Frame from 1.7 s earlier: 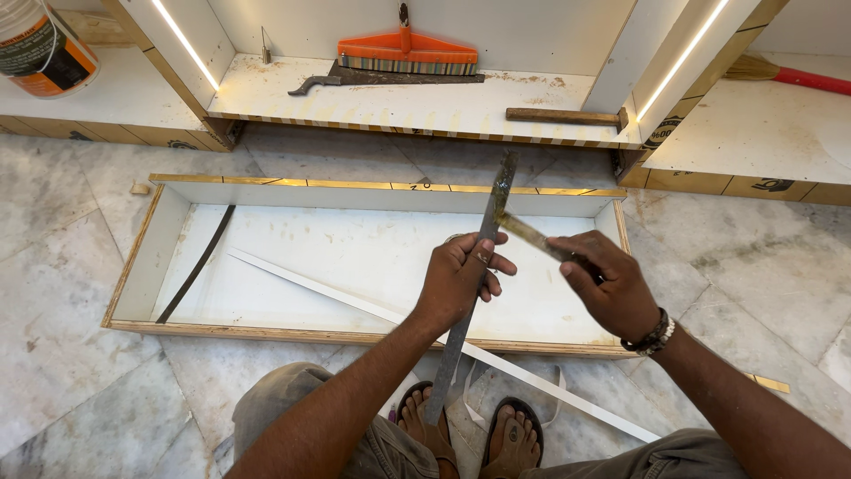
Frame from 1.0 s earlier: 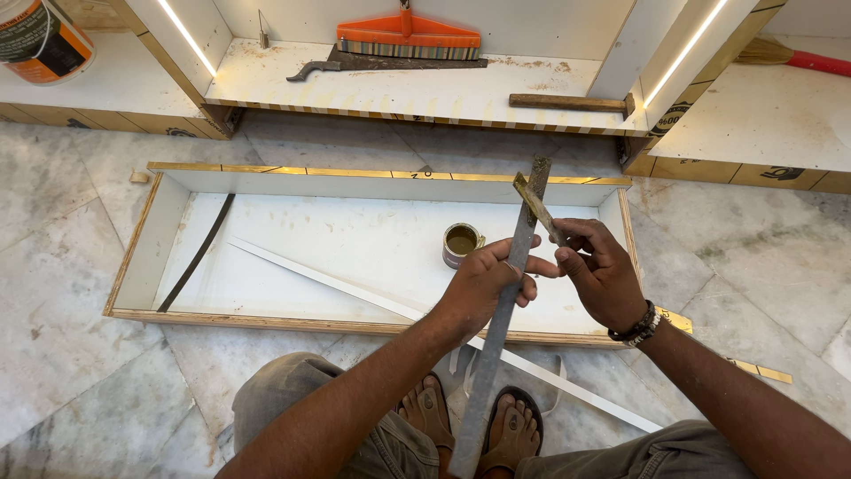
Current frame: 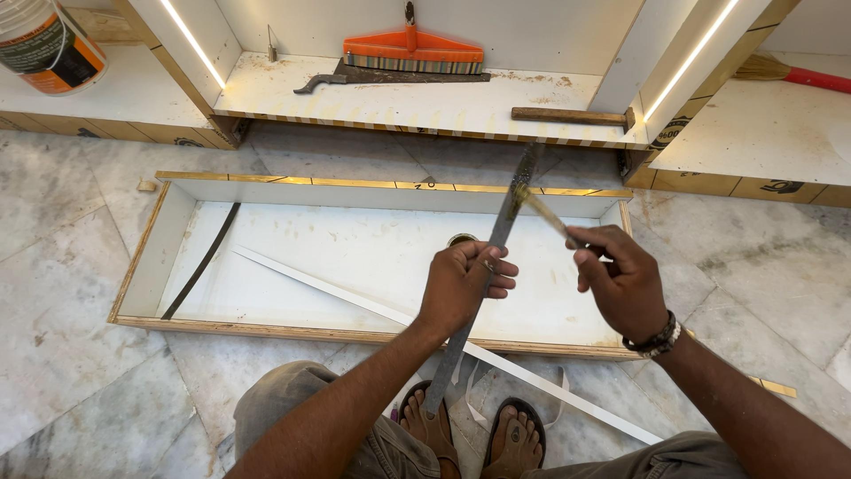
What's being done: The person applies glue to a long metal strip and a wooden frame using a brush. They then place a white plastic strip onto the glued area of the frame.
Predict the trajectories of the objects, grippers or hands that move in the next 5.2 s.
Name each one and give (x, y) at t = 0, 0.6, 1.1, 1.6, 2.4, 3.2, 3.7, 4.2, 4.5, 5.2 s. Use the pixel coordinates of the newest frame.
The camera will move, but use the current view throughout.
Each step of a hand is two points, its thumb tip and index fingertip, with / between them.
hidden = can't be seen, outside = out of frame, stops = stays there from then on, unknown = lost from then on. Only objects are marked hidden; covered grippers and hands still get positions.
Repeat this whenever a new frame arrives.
long dark grey strip: (481, 282) (500, 282) (496, 275) (494, 263) (505, 264) (526, 273) (516, 268) (494, 250) (513, 257) (515, 249)
flat glue spreader stick: (556, 222) (543, 218) (538, 230) (568, 216) (537, 233) (561, 219) (537, 240) (528, 255) (567, 204) (531, 229)
left hand: (493, 247)/(504, 256) (514, 258)/(529, 249) (503, 251)/(506, 252) (500, 250)/(501, 257) (506, 266)/(506, 247) (524, 281)/(530, 273) (516, 273)/(519, 256) (494, 249)/(494, 246) (508, 259)/(506, 256) (511, 264)/(511, 249)
right hand: (578, 254)/(571, 233) (553, 258)/(556, 231) (550, 266)/(552, 243) (588, 242)/(578, 221) (544, 267)/(543, 236) (571, 237)/(553, 216) (538, 263)/(541, 237) (552, 279)/(547, 256) (582, 238)/(574, 220) (541, 264)/(542, 239)

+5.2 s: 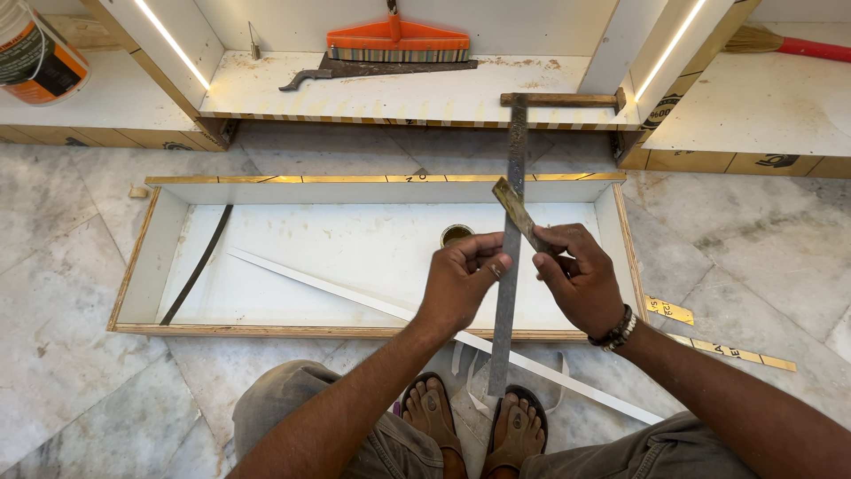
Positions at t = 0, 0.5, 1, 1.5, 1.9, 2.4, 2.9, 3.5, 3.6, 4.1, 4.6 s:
long dark grey strip: (511, 245) (514, 239) (512, 237) (514, 247) (512, 241) (496, 221) (494, 220) (525, 223) (525, 228) (526, 249) (504, 196)
flat glue spreader stick: (525, 224) (555, 203) (534, 217) (523, 217) (516, 218) (519, 234) (526, 239) (563, 198) (560, 210) (533, 219) (538, 245)
left hand: (506, 259)/(507, 245) (504, 260)/(502, 251) (504, 256)/(503, 246) (508, 255)/(509, 243) (517, 273)/(516, 254) (495, 246)/(496, 231) (490, 256)/(488, 226) (509, 270)/(509, 248) (510, 272)/(511, 249) (524, 284)/(523, 247) (500, 246)/(498, 227)
right hand: (537, 259)/(536, 234) (576, 228)/(564, 213) (549, 244)/(545, 224) (532, 254)/(531, 228) (527, 257)/(527, 229) (532, 265)/(531, 242) (540, 267)/(538, 246) (584, 226)/(573, 203) (579, 230)/(566, 211) (545, 255)/(542, 227) (556, 271)/(548, 249)

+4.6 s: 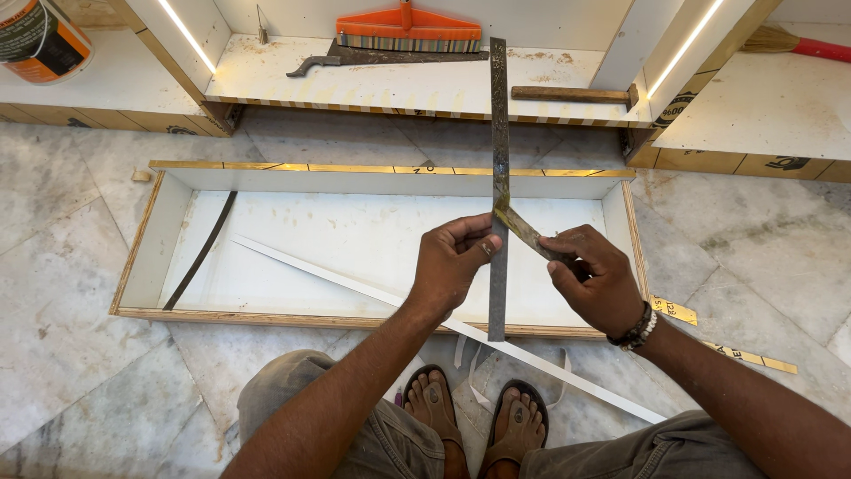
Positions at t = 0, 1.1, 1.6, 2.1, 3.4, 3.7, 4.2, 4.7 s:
long dark grey strip: (501, 190) (512, 225) (485, 174) (508, 197) (514, 195) (491, 181) (516, 192) (512, 207)
flat glue spreader stick: (535, 239) (522, 221) (524, 240) (539, 246) (537, 226) (533, 248) (544, 219) (523, 227)
left hand: (497, 240)/(495, 222) (509, 259)/(509, 228) (484, 236)/(485, 208) (504, 250)/(505, 226) (513, 260)/(512, 241) (496, 246)/(497, 226) (508, 264)/(509, 243) (512, 274)/(513, 236)
right hand: (552, 266)/(545, 243) (534, 258)/(530, 230) (544, 270)/(540, 249) (555, 253)/(538, 241) (554, 249)/(534, 225) (551, 262)/(534, 226) (562, 238)/(552, 221) (533, 259)/(532, 228)

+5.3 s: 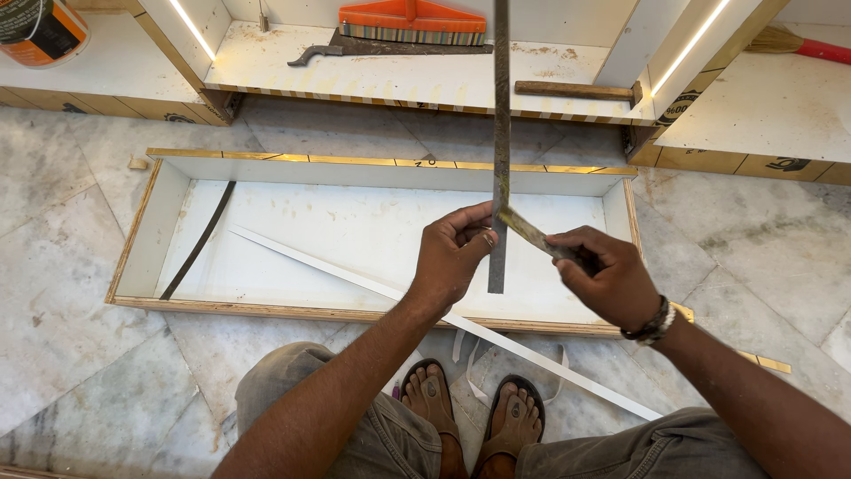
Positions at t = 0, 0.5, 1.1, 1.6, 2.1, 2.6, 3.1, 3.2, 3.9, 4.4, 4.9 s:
long dark grey strip: (501, 144) (525, 182) (498, 159) (514, 163) (474, 157) (483, 173) (467, 176) (469, 183) (466, 196) (428, 173) (445, 183)
flat glue spreader stick: (540, 239) (549, 218) (526, 233) (529, 221) (513, 246) (518, 241) (538, 258) (532, 258) (511, 265) (530, 273) (514, 273)
left hand: (492, 236)/(495, 212) (507, 256)/(508, 233) (489, 230)/(491, 212) (500, 241)/(500, 226) (473, 223)/(477, 209) (490, 233)/(493, 226) (463, 192)/(484, 184) (464, 196)/(487, 188) (457, 196)/(479, 190) (422, 179)/(443, 168) (435, 186)/(454, 177)
right hand: (561, 264)/(553, 241) (569, 236)/(554, 221) (540, 262)/(537, 236) (553, 244)/(539, 228) (530, 273)/(523, 250) (523, 273)/(526, 248) (536, 281)/(525, 266) (543, 271)/(524, 258) (529, 287)/(508, 261) (546, 285)/(528, 270) (535, 288)/(515, 272)

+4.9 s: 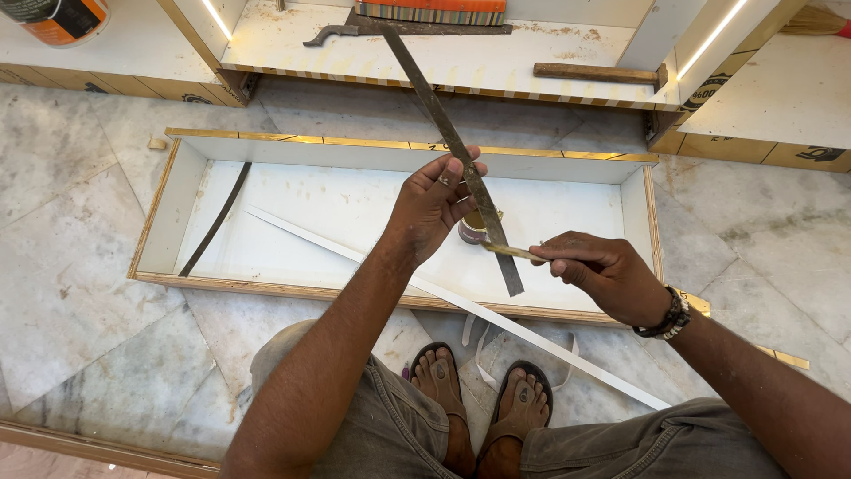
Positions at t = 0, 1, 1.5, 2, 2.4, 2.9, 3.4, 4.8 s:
long dark grey strip: (465, 161) (458, 154) (436, 151) (442, 158) (442, 157) (445, 158) (439, 158) (417, 150)
flat glue spreader stick: (535, 255) (539, 250) (541, 266) (538, 258) (557, 276) (544, 270) (541, 265) (553, 295)
left hand: (455, 164)/(474, 155) (446, 157)/(466, 148) (423, 152)/(441, 142) (430, 157)/(448, 147) (431, 158)/(449, 147) (428, 152)/(448, 143) (425, 155)/(445, 148) (393, 126)/(407, 120)
right hand: (556, 272)/(535, 255) (561, 261)/(538, 249) (562, 278)/(539, 265) (555, 277)/(538, 255) (566, 283)/(548, 269) (563, 277)/(544, 267) (561, 279)/(544, 263) (579, 307)/(560, 296)

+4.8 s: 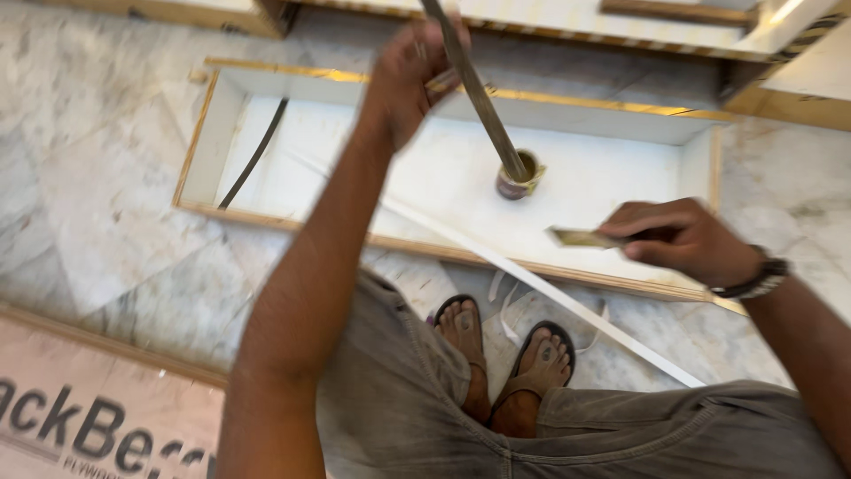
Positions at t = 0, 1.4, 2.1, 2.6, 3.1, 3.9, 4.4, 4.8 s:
long dark grey strip: (461, 64) (420, 172) stops
flat glue spreader stick: (597, 238) (655, 173) (660, 127) (659, 129) (694, 162) (698, 152) (739, 167) (707, 171)
small open glue can: (519, 174) (519, 174) (566, 86) (617, 123) (636, 157) (682, 136) stops
left hand: (437, 33)/(453, 27) (428, 205)/(391, 169) (562, 164)/(515, 125) (603, 183)/(593, 140) (627, 207)/(618, 162) (640, 218)/(616, 191) (647, 220)/(628, 206) (641, 221)/(622, 211)
right hand: (625, 252)/(604, 240) (679, 188)/(674, 174) (674, 139)/(674, 132) (674, 141)/(677, 135) (712, 171)/(714, 165) (706, 160)/(704, 161) (738, 172)/(734, 165) (724, 178)/(706, 190)

